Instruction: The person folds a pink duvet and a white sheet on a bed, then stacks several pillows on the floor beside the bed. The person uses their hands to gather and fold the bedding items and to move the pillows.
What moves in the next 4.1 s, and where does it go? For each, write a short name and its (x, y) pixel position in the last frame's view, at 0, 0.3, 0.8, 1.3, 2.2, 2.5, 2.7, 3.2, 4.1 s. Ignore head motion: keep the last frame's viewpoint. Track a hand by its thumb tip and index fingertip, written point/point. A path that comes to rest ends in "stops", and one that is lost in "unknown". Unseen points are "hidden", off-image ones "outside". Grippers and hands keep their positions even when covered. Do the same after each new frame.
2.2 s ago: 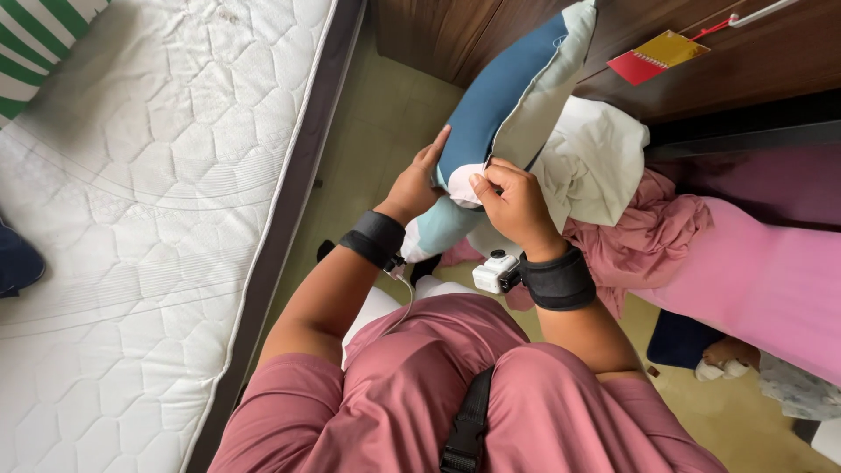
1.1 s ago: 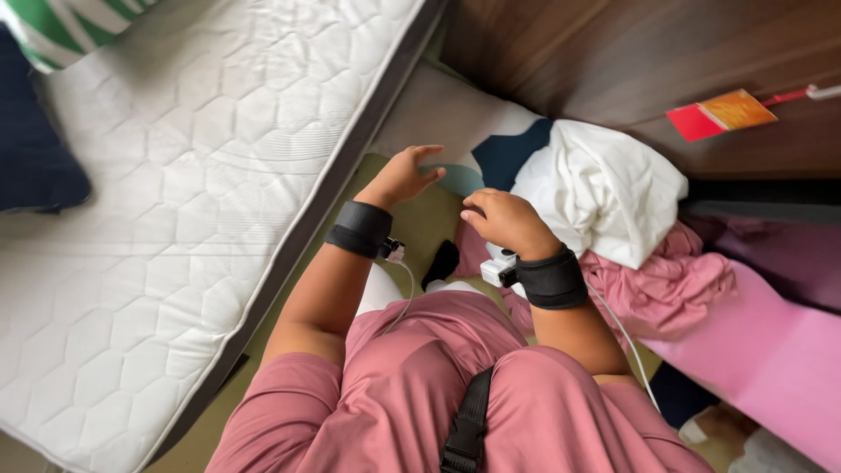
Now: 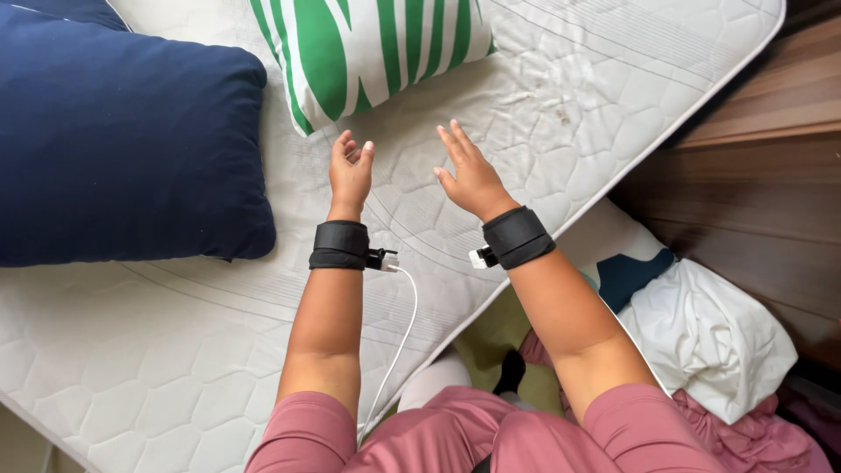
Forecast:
green and white striped pillow: (368, 46) (368, 46) outside (456, 64) (682, 284) (738, 336) (788, 371) (761, 429) (637, 286)
left hand: (374, 147)/(354, 132) (329, 126)/(281, 128) (371, 137)/(370, 148) (508, 240)/(506, 228) (633, 341)/(638, 319) (674, 370)/(669, 365) (697, 386)/(692, 382) (693, 385)/(685, 379) (634, 348)/(622, 338)
right hand: (436, 173)/(441, 130) (398, 153)/(391, 103) (411, 164)/(410, 112) (512, 227)/(503, 197) (756, 454)/(762, 460) outside outside outside (717, 440)/(705, 429)

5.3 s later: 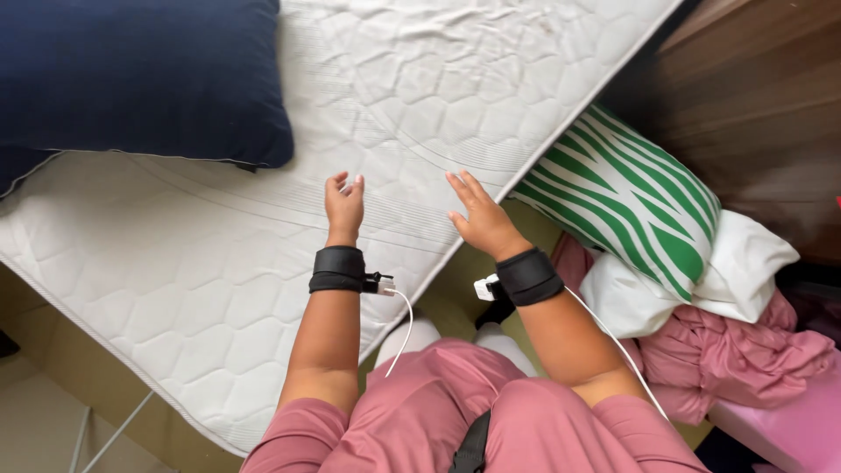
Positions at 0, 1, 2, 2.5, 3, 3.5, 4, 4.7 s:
navy pillow with white piping: (131, 79) (84, 63) (297, 112) (481, 196) (527, 222) (536, 199) (614, 180) (665, 191)
left hand: (363, 177)/(349, 172) (271, 156)/(271, 159) (423, 177)/(421, 175) (597, 244)/(573, 248) (624, 280)/(623, 263) (561, 213)/(559, 175) (701, 187)/(705, 177) (680, 220)/(663, 199)
right hand: (450, 216)/(449, 174) (334, 155)/(327, 119) (425, 179)/(426, 131) (617, 247)/(619, 222) (697, 284)/(706, 259) (719, 259)/(729, 238) (816, 277)/(830, 267) (738, 254)/(758, 238)

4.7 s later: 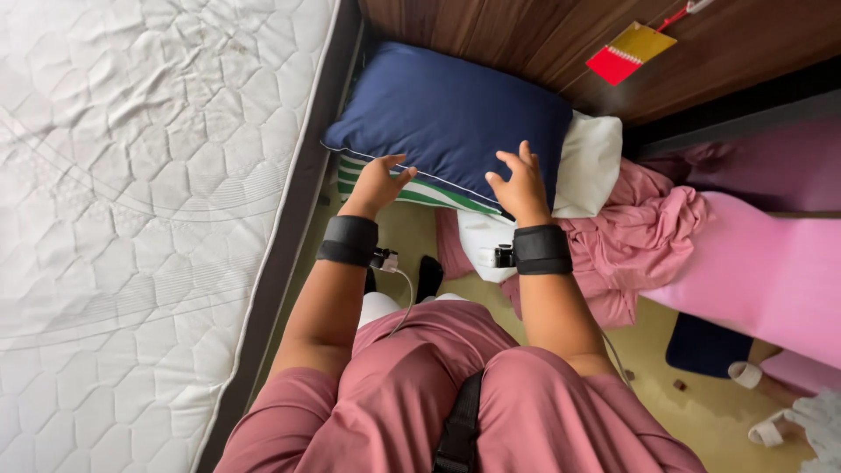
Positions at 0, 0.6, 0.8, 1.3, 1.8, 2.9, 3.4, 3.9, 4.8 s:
left hand: (415, 171)/(401, 156) (316, 190)/(304, 173) (275, 215)/(266, 199) (151, 287)/(149, 272) (137, 286)/(132, 273) (49, 247)/(47, 248) (18, 251)/(19, 258) (36, 257)/(43, 258) (52, 314)/(58, 306)
right hand: (490, 174)/(502, 150) (391, 193)/(388, 168) (341, 212)/(334, 186) (177, 296)/(166, 259) (134, 294)/(108, 256) (63, 258)/(46, 241) (61, 258)/(58, 241) (56, 261)/(30, 242) (80, 284)/(53, 281)

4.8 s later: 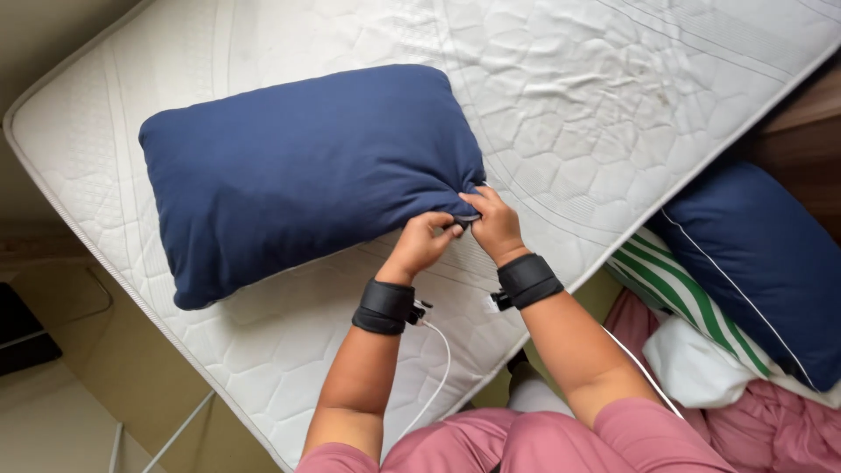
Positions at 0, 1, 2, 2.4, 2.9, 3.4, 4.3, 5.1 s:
navy pillow with white piping: (309, 177) (735, 261) (787, 271) (805, 255) (792, 253) outside (825, 271) (825, 271)
left hand: (461, 229)/(453, 220) (805, 288)/(753, 271) (734, 288)/(700, 265) (737, 254)/(735, 242) (713, 234)/(710, 230) (775, 245)/(724, 256) (838, 318)/(818, 296) (806, 410)/(793, 387)
right hand: (476, 211)/(461, 195) outside (756, 331)/(783, 315) (798, 304)/(826, 295) (827, 293)/(837, 290) outside outside (764, 394)/(775, 380)

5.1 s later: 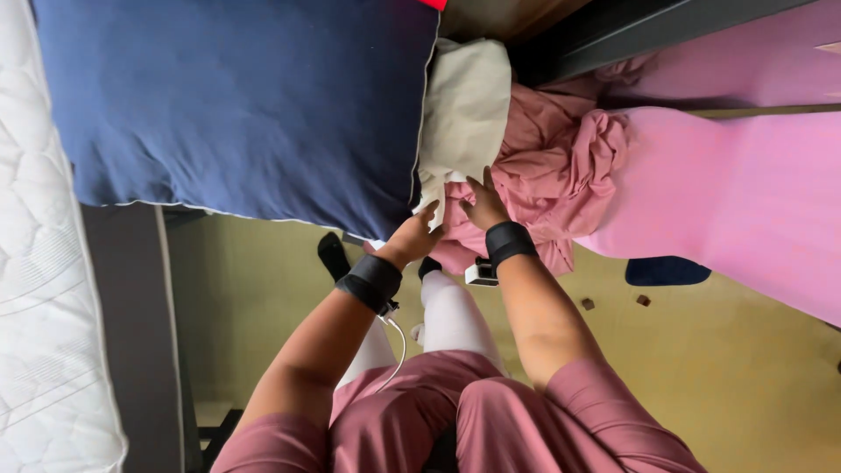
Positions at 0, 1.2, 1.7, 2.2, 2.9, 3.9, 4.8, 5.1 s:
white sheet: (463, 116) (450, 128) (413, 153) (405, 200) (352, 290) (74, 341) outside (118, 110)
left hand: (444, 229)/(437, 203) (449, 206)/(424, 177) (418, 206)/(413, 166) (370, 219)/(369, 206) (271, 333)/(279, 306) (69, 395)/(58, 377) outside (41, 143)/outside
right hand: (460, 206)/(465, 179) (493, 190)/(484, 185) (428, 218)/(416, 216) (296, 313)/(277, 315) (335, 339)/(335, 293) (51, 438)/(44, 397) outside (149, 133)/(148, 66)

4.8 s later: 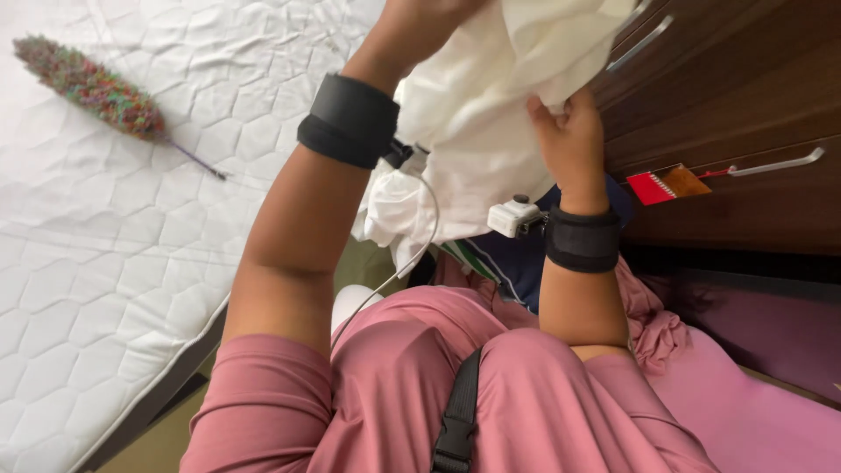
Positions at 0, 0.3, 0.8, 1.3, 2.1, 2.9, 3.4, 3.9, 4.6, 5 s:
white sheet: (486, 112) (471, 133) (462, 142) (461, 137) (465, 149) stops
white quilted mattress: (138, 197) (138, 197) (138, 197) (138, 197) (138, 197) (138, 197) (138, 197) (135, 240) (88, 241) (48, 273)
left hand: (483, 16)/outside (446, 125)/(434, 91) (438, 189)/(412, 156) (464, 151)/(458, 139) (392, 145)/(377, 128) (262, 227)/(255, 224) (281, 281)/(264, 267) (270, 294)/(267, 295) (261, 289)/(262, 292) (234, 294)/(234, 296)
right hand: (532, 109)/(545, 88) (512, 159)/(535, 133) (481, 215)/(486, 183) (491, 189)/(513, 151) (479, 142)/(487, 120) (298, 198)/(306, 196) (292, 245)/(309, 256) (285, 248)/(302, 270) (281, 245)/(289, 261) (264, 243)/(270, 263)

